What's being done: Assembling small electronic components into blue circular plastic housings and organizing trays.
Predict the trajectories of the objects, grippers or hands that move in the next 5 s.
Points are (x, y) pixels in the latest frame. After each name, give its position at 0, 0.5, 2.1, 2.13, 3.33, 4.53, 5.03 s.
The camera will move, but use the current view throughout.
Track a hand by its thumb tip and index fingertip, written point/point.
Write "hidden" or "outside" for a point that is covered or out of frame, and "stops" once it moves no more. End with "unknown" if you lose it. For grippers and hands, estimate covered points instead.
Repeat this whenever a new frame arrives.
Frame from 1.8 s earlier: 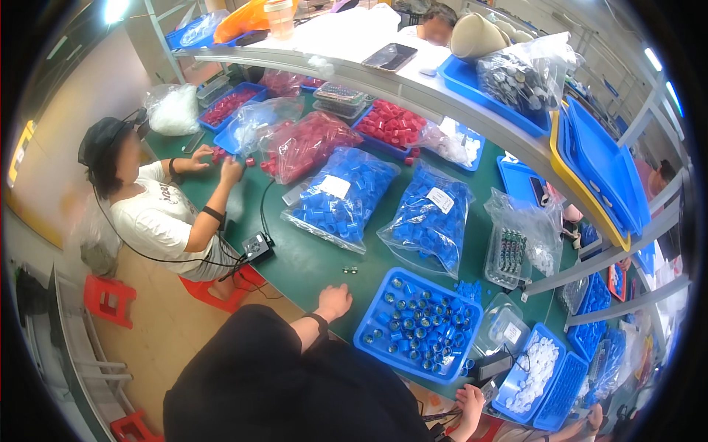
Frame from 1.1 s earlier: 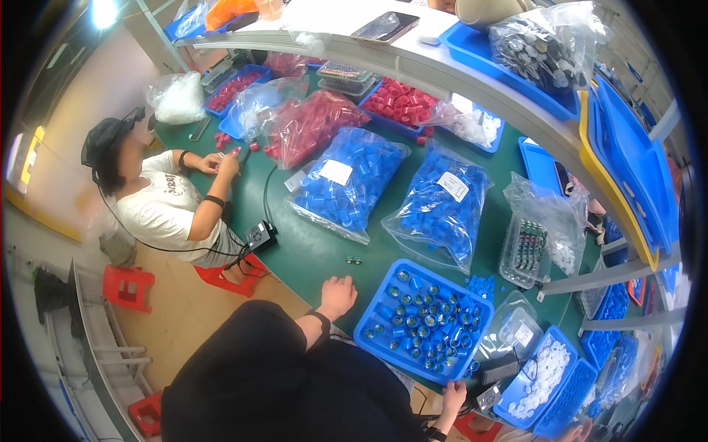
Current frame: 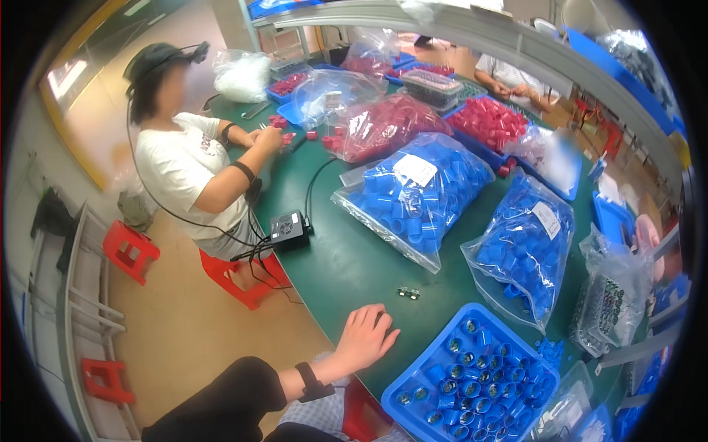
left hand: (395, 332)/(387, 323) (333, 184)/(323, 179) (310, 159)/(309, 155) (310, 159)/(309, 156) (326, 182)/(323, 172) (372, 354)/(375, 337) (365, 353)/(370, 334)
right hand: outside outside (509, 417)/(499, 413) (509, 418)/(499, 414) (509, 390)/(500, 386) outside outside

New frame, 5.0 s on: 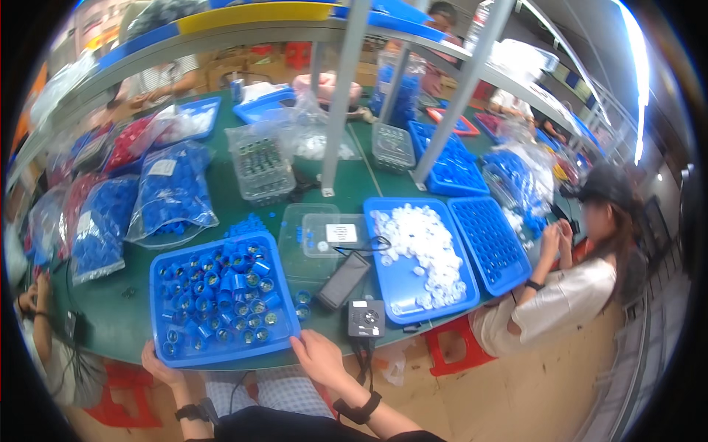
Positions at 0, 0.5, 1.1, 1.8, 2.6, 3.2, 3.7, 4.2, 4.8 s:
blue tray of round blue housings: (221, 298) (226, 304) (191, 255) stops
empty shallow blue tray: hidden outside outside outside (214, 10) (199, 11) (201, 12) (209, 10) (251, 4)
left hand: (155, 355)/(151, 343) (171, 355)/(163, 352) (168, 357)/(171, 357) (106, 267)/(109, 277) (153, 8)/(163, 24) (118, 30)/(130, 37) (114, 36)/(128, 42) (135, 26)/(152, 33) outside/(211, 9)
right hand: (294, 340)/(301, 342) (306, 351)/(320, 354) outside outside outside (278, 9)/(282, 11) (259, 26)/(263, 28) outside outside

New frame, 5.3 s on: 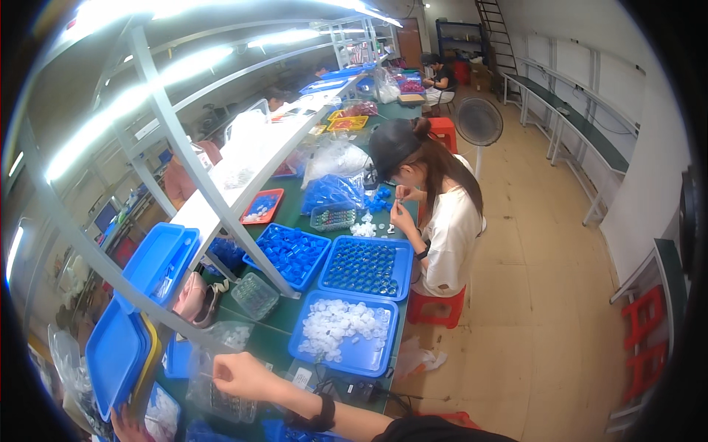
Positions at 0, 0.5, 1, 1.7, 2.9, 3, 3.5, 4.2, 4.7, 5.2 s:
black-tipped metal tweezers: hidden hidden hidden hidden (314, 438) (324, 430) (348, 413) (356, 405) (349, 414) (343, 421)
left hand: (114, 417)/(118, 406) outside outside outside outside outside outside outside (347, 427)/(329, 425) (339, 428)/(328, 425)
right hand: (217, 381)/(219, 376) (281, 426)/(282, 423) outside outside outside (316, 439)/outside (346, 423)/(342, 425) (339, 413)/(357, 413) (330, 412)/(348, 417) (325, 426)/(338, 429)

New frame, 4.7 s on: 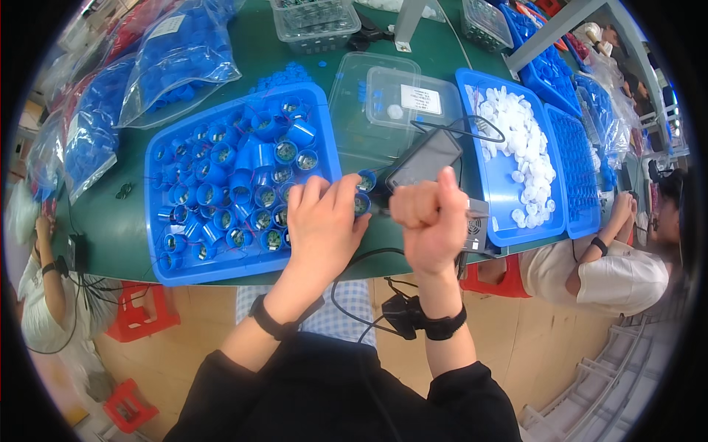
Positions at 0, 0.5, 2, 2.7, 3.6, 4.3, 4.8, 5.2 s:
black-tipped metal tweezers: (422, 223) (381, 206) (403, 192) (424, 225) (398, 236) (386, 220) stops
round green circuit board with wires: (127, 188) (127, 188) (127, 188) (127, 188) (136, 180) (128, 261) (172, 271) (299, 310)
round green circuit board with wires: (122, 194) (122, 194) (122, 194) (122, 194) (129, 186) (128, 271) (171, 284) (282, 308)
left hand: (360, 217)/(360, 181) (357, 204)/(357, 179) (225, 309)/(218, 307) (96, 261)/(95, 254) (127, 186)/(116, 171) (122, 271)/(102, 254) (159, 289)/(156, 275) (247, 312)/(261, 304)
right hand: (438, 174)/(426, 223) (362, 174)/(355, 204) (400, 155)/(401, 196) (459, 183)/(449, 219) (399, 237)/(390, 228) (524, 190)/(528, 184) (520, 172)/(522, 162) (309, 326)/(318, 325)

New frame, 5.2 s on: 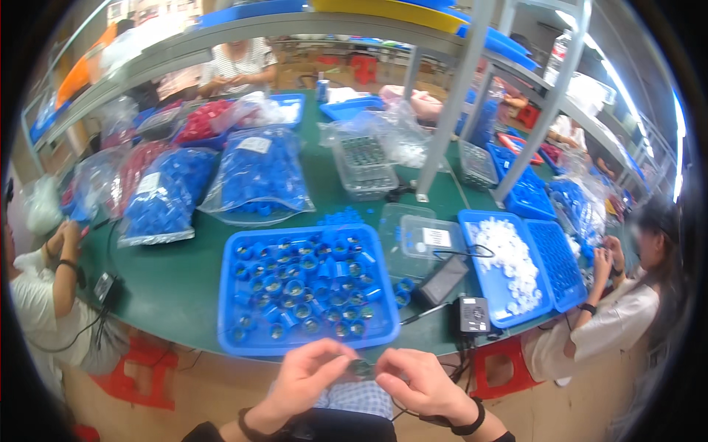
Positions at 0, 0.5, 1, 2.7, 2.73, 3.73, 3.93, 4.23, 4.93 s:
round green circuit board with wires: (366, 370) (328, 370) (376, 334) (320, 347) (320, 347) (312, 381) (318, 371) (322, 366) (322, 387)
round green circuit board with wires: (355, 368) (310, 371) (193, 311) hidden hidden hidden hidden hidden hidden
left hand: (340, 360)/(348, 357) (312, 359)/(322, 362) (208, 308)/(212, 308) (315, 365)/(303, 341) (316, 364)/(307, 340) (313, 391)/(308, 375) (314, 382)/(323, 364) (314, 373)/(322, 365) (310, 392)/(330, 391)
right hand: (385, 368)/(388, 370) (329, 363)/(341, 372) (382, 317)/(369, 345) (328, 347)/(325, 347) (327, 347)/(325, 347) (510, 302)/(515, 298) (519, 305)/(521, 300) (517, 285)/(523, 286) (327, 406)/(328, 386)

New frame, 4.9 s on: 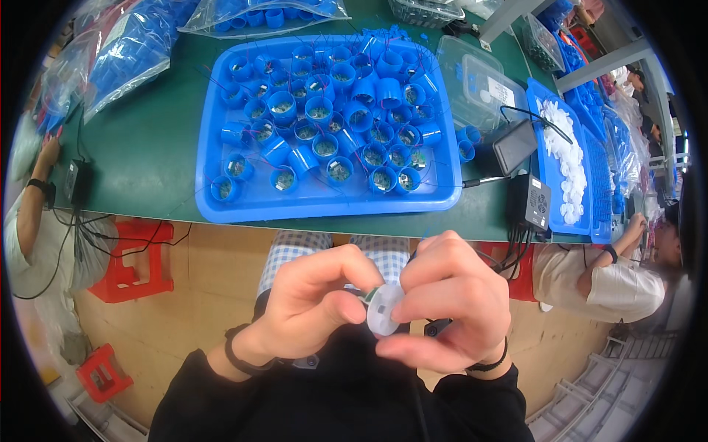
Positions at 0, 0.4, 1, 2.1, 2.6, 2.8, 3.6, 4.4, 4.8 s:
round green circuit board with wires: (372, 297) (381, 305) (370, 291) (387, 300) (396, 298) (387, 276) (387, 269) (392, 266) (390, 283)
white round plastic cap: (385, 309) (412, 326) (386, 290) (404, 308) (419, 311) (411, 284) (405, 280) (405, 266) (405, 272)
white round plastic cap: hidden hidden (466, 297) hidden (470, 276) (444, 283) (449, 271) (435, 262) (435, 271)
left hand: (350, 310)/(378, 297) (352, 303)/(371, 306) (355, 286)/(361, 292) (385, 313)/(377, 313) (393, 317)/(390, 315) (384, 292)/(384, 299) (386, 285)/(385, 289) (382, 274)/(384, 286) (384, 277)/(383, 291)
right hand: (376, 333)/(392, 305) (391, 315)/(411, 298) (392, 313)/(395, 262) (417, 329)/(394, 265) (397, 324)/(417, 242) (386, 314)/(389, 240) (383, 319)/(403, 258) (414, 295)/(405, 235) (409, 300)/(417, 247)

